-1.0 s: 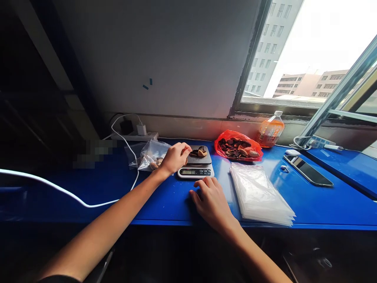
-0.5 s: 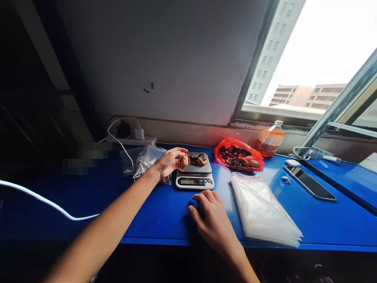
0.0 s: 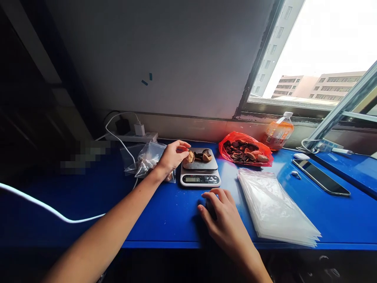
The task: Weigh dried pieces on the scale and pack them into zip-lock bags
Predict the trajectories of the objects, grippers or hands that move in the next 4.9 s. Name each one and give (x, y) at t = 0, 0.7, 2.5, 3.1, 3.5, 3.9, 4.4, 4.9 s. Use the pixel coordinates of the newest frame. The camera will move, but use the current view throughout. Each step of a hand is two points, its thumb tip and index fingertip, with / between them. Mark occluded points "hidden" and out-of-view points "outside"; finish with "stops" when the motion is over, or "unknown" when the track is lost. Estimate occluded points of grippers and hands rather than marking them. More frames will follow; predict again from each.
tan dried peel piece: (190, 157) (186, 158) (182, 152) (184, 154) (183, 153) (183, 152) (182, 152) (194, 152)
left hand: (190, 154)/(190, 148) (187, 151)/(189, 149) (182, 146)/(179, 142) (185, 148)/(183, 145) (184, 148)/(182, 146) (184, 148)/(183, 146) (183, 148)/(180, 145) (195, 151)/(191, 146)

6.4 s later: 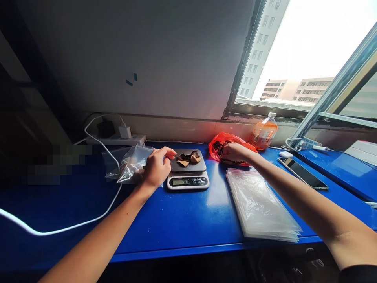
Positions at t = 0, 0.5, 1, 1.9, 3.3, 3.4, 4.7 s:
left hand: (166, 161)/(175, 157) (164, 161)/(174, 158) (165, 161)/(175, 159) (174, 161)/(179, 162) (175, 158)/(179, 160) (175, 158)/(179, 160) (196, 149)/(195, 150)

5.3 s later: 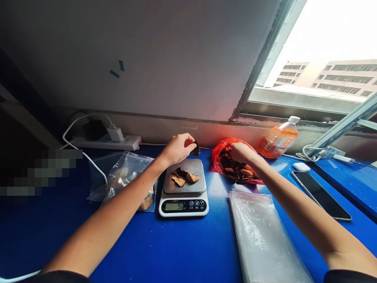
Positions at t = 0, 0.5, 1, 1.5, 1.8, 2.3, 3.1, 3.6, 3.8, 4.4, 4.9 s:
dark dried peel piece: (196, 149) (191, 149) (188, 157) (192, 153) (195, 154) (196, 151) (190, 154) (188, 162) stops
left hand: (196, 146)/(195, 146) (193, 145)/(192, 145) (188, 153)/(194, 154) (196, 150)/(197, 149) (201, 149)/(198, 143) (198, 149)/(194, 146) (195, 150)/(182, 149) (188, 156)/(190, 157) (190, 158)/(192, 160) (190, 152)/(192, 154) (188, 151)/(191, 154)

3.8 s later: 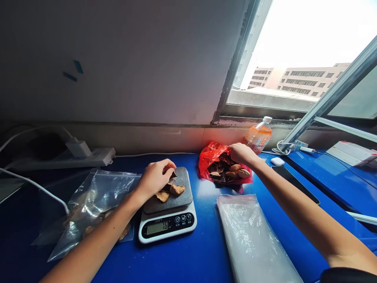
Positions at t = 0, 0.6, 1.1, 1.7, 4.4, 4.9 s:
left hand: (174, 169)/(176, 171) (172, 163)/(176, 165) (170, 163)/(174, 165) (218, 156)/(213, 147) (202, 160)/(198, 163) (202, 161)/(199, 162)
right hand: (232, 154)/(230, 155) (215, 153)/(216, 153) (217, 152)/(217, 153) (228, 152)/(227, 151) unknown

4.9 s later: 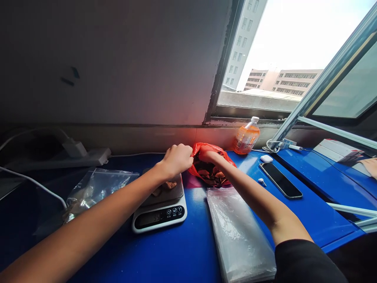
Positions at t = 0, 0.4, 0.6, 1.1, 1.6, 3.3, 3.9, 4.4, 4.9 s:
small brown dried peel piece: hidden hidden hidden (202, 156) (182, 155) (131, 189) hidden hidden hidden
clear zip-lock bag: (239, 233) (239, 233) (239, 233) (239, 233) (239, 233) (239, 233) (239, 233) (244, 234) (243, 241)
left hand: (192, 159)/(190, 160) (187, 160)/(186, 163) (187, 161)/(186, 163) (202, 162)/(200, 160) (178, 165)/(172, 161) (131, 187)/(132, 182) (217, 171)/(219, 172) (177, 183)/(190, 175) (137, 196)/(153, 184)

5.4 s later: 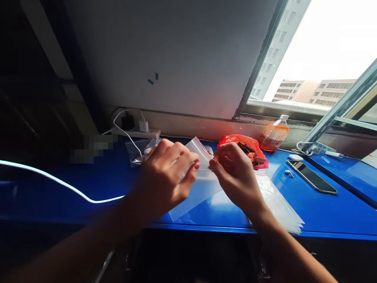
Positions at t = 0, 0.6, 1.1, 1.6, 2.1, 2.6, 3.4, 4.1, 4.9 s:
clear zip-lock bag: (196, 179) (150, 189) (151, 191) (153, 192) (149, 191) (154, 183) (167, 182) (157, 174) (167, 166)
bunch of dried peel pieces: (200, 151) (200, 151) (200, 151) (200, 151) (200, 151) (200, 151) (200, 151) (197, 149) (192, 133)
left hand: (196, 162)/(197, 162) (183, 166)/(176, 177) (179, 174)/(174, 169) (177, 176)/(174, 164) (174, 177)/(173, 169) (170, 171)/(170, 164) (179, 199)/(184, 153) (183, 176)/(174, 140) (195, 158)/(175, 124)
right hand: (211, 159)/(215, 157) (177, 174)/(187, 155) (173, 180)/(177, 170) (172, 173)/(179, 172) (180, 178)/(179, 174) (185, 179)/(178, 171) (177, 181)/(179, 160) (192, 151)/(195, 149) (184, 135)/(185, 138)

